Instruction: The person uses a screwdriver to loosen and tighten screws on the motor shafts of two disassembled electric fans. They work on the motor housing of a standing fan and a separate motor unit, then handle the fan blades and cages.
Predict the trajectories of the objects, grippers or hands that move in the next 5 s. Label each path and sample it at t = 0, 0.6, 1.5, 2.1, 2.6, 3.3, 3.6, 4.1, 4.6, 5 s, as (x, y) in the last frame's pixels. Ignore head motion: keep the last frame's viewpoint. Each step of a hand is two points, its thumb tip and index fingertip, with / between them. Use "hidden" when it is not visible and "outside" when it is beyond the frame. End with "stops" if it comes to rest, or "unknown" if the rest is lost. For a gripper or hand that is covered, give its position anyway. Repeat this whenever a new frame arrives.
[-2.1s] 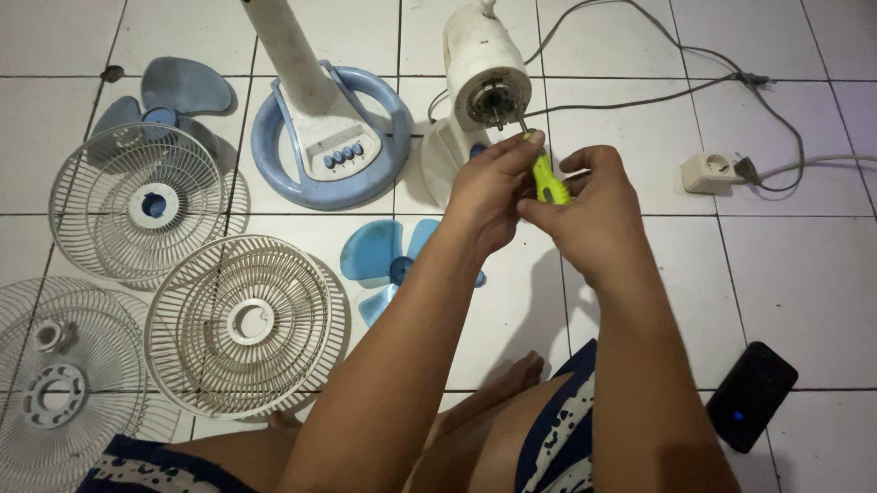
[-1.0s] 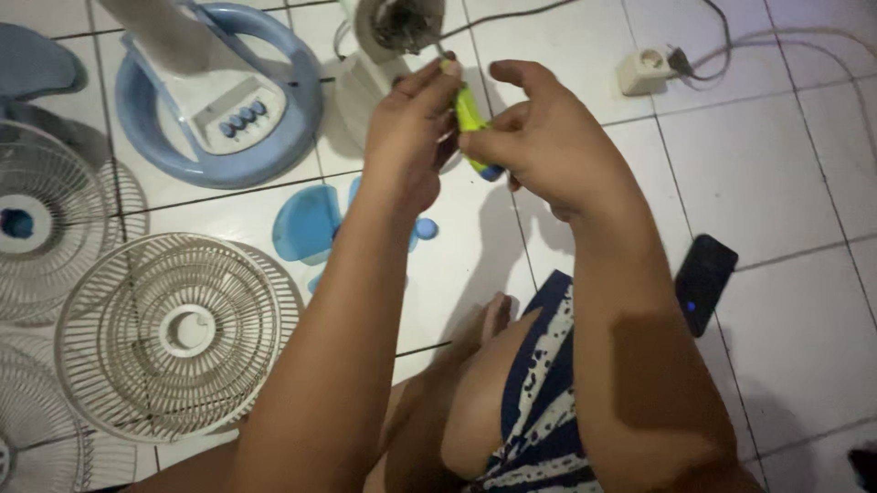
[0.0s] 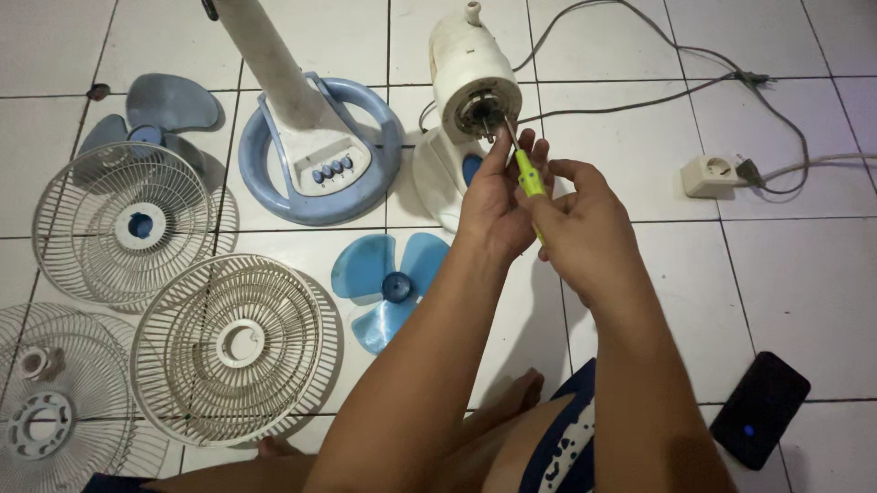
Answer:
yellow-green screwdriver: (528, 175) (527, 180) (522, 187) stops
left hand: (498, 128)/(522, 135) (500, 143)/(526, 143) (502, 160)/(518, 160) (503, 157)/(521, 167) (504, 160)/(517, 165) (505, 155)/(520, 165) (501, 158)/(517, 167) (508, 155)/(520, 167) (509, 154)/(522, 172) (502, 153)/(519, 167)
right hand: (524, 194)/(551, 178) (523, 196)/(542, 190) (528, 188)/(516, 195) (511, 198)/(518, 194) (524, 195)/(520, 195) (519, 189)/(512, 193) (515, 192)/(501, 201) (511, 201)/(521, 199) (513, 191)/(508, 198) (524, 185)/(507, 195)

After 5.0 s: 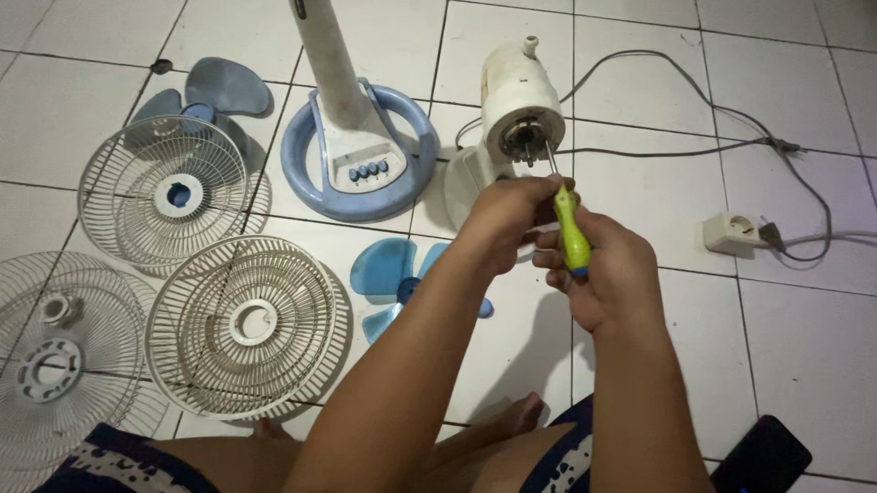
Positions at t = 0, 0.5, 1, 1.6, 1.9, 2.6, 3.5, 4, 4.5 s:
yellow-green screwdriver: (565, 211) (561, 215) (553, 213) (557, 208) (553, 197) (555, 199) (552, 200) (545, 209) (519, 202)
small white fan body with motor housing: (521, 107) (521, 107) (521, 107) (521, 107) (521, 107) (528, 95) (524, 96) (526, 88) (519, 102)
left hand: (555, 175)/(568, 191) (562, 180)/(565, 201) (554, 178)/(564, 193) (555, 179)/(565, 192) (530, 158)/(506, 170) (553, 98)/(504, 68) (554, 102)/(503, 72) (554, 89)/(503, 67) (478, 128)/(478, 126)
right hand: (575, 208)/(554, 216) (551, 227)/(573, 217) (562, 208)/(550, 214) (547, 212)/(559, 211) (543, 214)/(560, 214) (545, 212)/(553, 213) (540, 213)/(544, 212) (537, 231)/(556, 226) (512, 217)/(523, 213)

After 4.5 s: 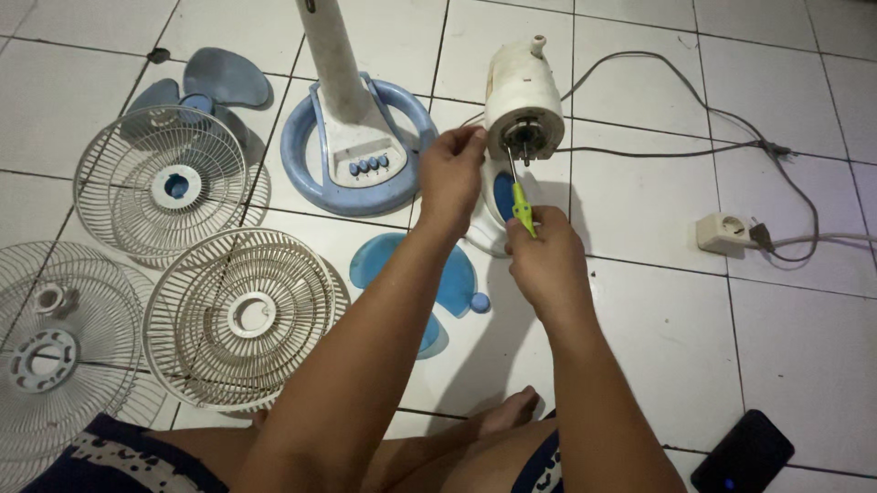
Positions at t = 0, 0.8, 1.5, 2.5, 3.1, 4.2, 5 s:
left hand: (481, 132)/(481, 130) (493, 141)/(483, 132) (493, 142)/(485, 133) (494, 142)/(487, 133) (560, 104)/(506, 107) (515, 172)/(504, 200) (509, 179)/(516, 180)
right hand: (514, 220)/(524, 216) (506, 219)/(516, 217) (508, 219)/(515, 219) (508, 215)/(499, 218) (529, 203)/(505, 207) (512, 201)/(503, 203) (497, 233)/(497, 231)

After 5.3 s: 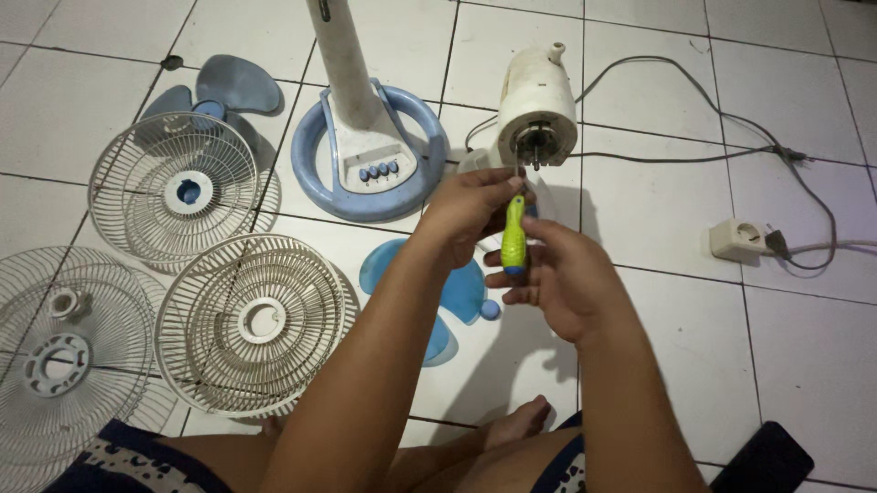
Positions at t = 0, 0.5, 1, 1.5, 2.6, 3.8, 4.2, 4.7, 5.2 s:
yellow-green screwdriver: (515, 216) (514, 213) (516, 214) (508, 216) (513, 212) (527, 218) (538, 204) (528, 217) (520, 219)
left hand: (519, 178)/(525, 175) (515, 179)/(527, 180) (516, 181)/(518, 174) (522, 188)/(523, 175) (515, 198)/(522, 187) (546, 105)/(529, 126) (548, 104)/(532, 126) stops
right hand: (517, 223)/(506, 227) (517, 226)/(523, 220) (499, 240)/(531, 241) (490, 252)/(528, 252) (496, 242)/(522, 248) (517, 238)/(537, 221) (540, 208)/(548, 215) (538, 217)/(522, 226) (524, 224)/(508, 235)

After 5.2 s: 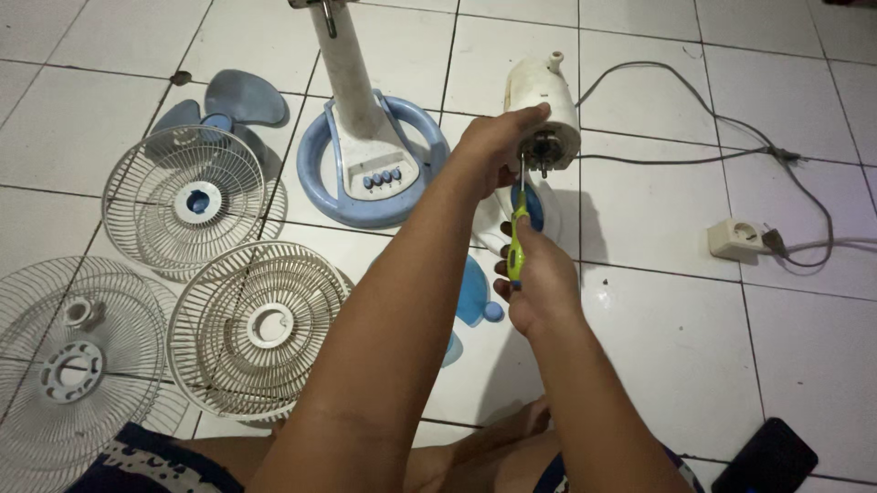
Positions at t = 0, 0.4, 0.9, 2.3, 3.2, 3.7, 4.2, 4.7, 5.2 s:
yellow-green screwdriver: (521, 219) (522, 220) (526, 221) (515, 217) (524, 215) (515, 217) (515, 216) (569, 215) (610, 186)
small white fan body with motor housing: (543, 115) (541, 116) (539, 115) (542, 114) (543, 115) (541, 114) (541, 114) (538, 115) (539, 133)
left hand: (545, 110)/(532, 137) (544, 111)/(532, 136) (542, 110)/(529, 135) (542, 111)/(531, 136) (543, 113)/(531, 136) (540, 112)/(528, 135) (541, 112)/(527, 138) (537, 110)/(530, 134) (548, 130)/(526, 155)
right hand: (524, 224)/(509, 235) (519, 221)/(512, 235) (535, 218)/(519, 231) (516, 214)/(505, 228) (512, 216)/(509, 228) (521, 204)/(505, 219) (522, 205)/(508, 217) (549, 229)/(556, 246) (565, 194)/(578, 210)

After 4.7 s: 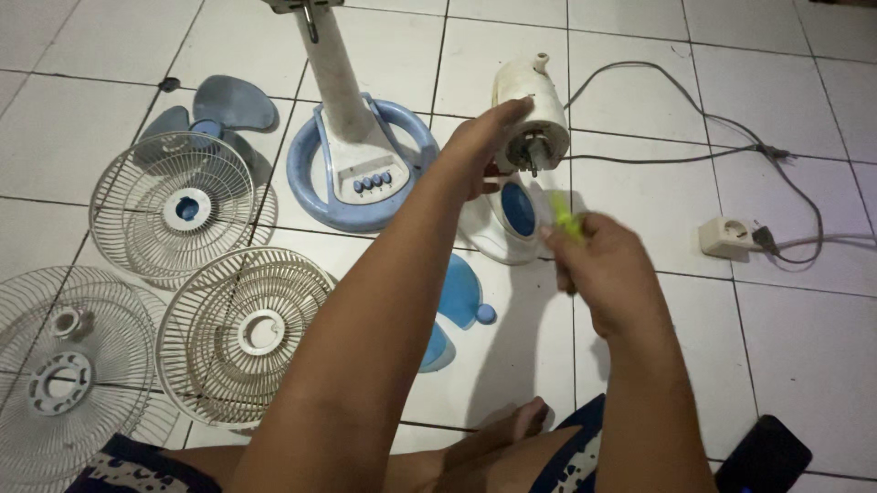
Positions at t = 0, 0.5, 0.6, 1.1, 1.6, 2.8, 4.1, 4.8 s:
yellow-green screwdriver: (562, 215) (602, 186) (602, 189) (631, 198) (583, 199) (540, 222) stops
small white fan body with motor housing: (530, 115) (532, 133) (534, 139) (542, 143) (510, 123) stops
left hand: (529, 110)/(523, 134) (540, 130)/(520, 155) (542, 137)/(498, 167) (557, 137)/(548, 161) (511, 107)/(509, 121) (490, 187)/(487, 184) (499, 165)/(500, 177) (492, 187)/(494, 186)
right hand: (542, 230)/(550, 246) (557, 195)/(571, 210) (555, 192)/(568, 206) (594, 188)/(596, 196) (550, 207)/(559, 203) (524, 230)/(524, 226) (530, 250)/(539, 227) (533, 247)/(543, 224)

